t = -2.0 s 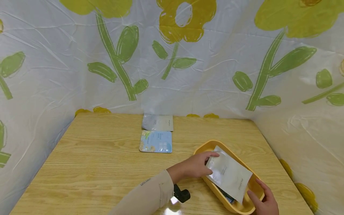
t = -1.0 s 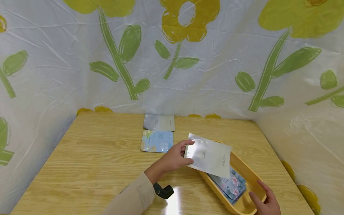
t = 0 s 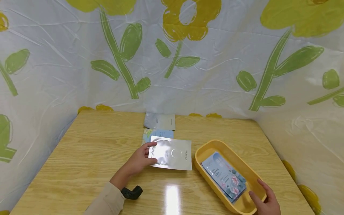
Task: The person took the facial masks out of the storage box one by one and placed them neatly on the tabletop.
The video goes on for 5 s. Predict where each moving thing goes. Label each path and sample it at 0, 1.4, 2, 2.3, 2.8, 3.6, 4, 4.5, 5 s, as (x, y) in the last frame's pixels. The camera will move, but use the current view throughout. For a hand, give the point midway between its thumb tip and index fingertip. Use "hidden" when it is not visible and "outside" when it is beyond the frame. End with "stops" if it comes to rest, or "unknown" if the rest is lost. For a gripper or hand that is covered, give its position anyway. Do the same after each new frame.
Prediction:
cream and silver mask packet: (170, 153) (155, 164) stops
left hand: (163, 152) (149, 164) (150, 168) (151, 169) (151, 170) (152, 171) (154, 165) (160, 162) (171, 158)

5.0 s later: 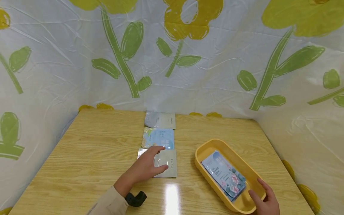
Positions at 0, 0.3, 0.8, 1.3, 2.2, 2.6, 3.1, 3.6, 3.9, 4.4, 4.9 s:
left hand: (172, 157) (180, 158) (199, 162) (212, 163) (225, 166) (226, 166) (227, 167) (225, 166) (223, 167) (222, 169) (222, 171)

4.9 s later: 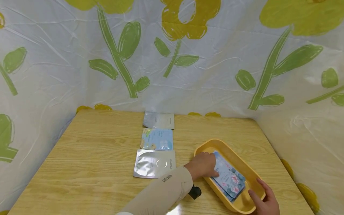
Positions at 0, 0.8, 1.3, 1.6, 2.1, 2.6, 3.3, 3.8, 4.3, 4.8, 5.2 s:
blue floral mask packet: (224, 175) (229, 180) (228, 180) (227, 180) (227, 177) (222, 169) (214, 170) (204, 172) (190, 173) (179, 176) (171, 178)
left hand: (221, 171) (225, 166) (225, 166) (227, 166) (225, 165) (222, 160) (209, 160) (198, 160) (183, 163) (173, 166) (166, 170)

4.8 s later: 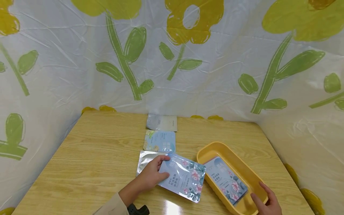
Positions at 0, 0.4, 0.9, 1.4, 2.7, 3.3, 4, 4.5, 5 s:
blue floral mask packet: (181, 177) (172, 179) (163, 181) (159, 188) (157, 196) (157, 197) (157, 199) (163, 207) (163, 207)
left hand: (176, 167) (168, 171) (159, 176) (154, 183) (152, 195) (151, 197) (151, 197) (155, 191) (174, 181)

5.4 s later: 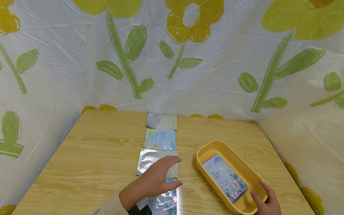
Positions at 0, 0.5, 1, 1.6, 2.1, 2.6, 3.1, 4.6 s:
left hand: (187, 171) (201, 161) (214, 158) (226, 158) (229, 160) (226, 161) (223, 165) (218, 175)

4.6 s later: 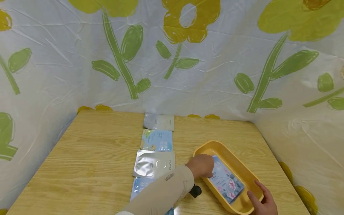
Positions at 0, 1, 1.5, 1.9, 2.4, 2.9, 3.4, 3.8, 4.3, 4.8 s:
blue floral mask packet: (223, 179) (223, 175) (222, 174) (220, 172) (221, 169) (220, 163) (212, 155) (201, 144) (184, 134) (170, 126)
left hand: (214, 175) (219, 161) (216, 160) (215, 159) (217, 158) (215, 150) (207, 143) (196, 135) (179, 126) (164, 122)

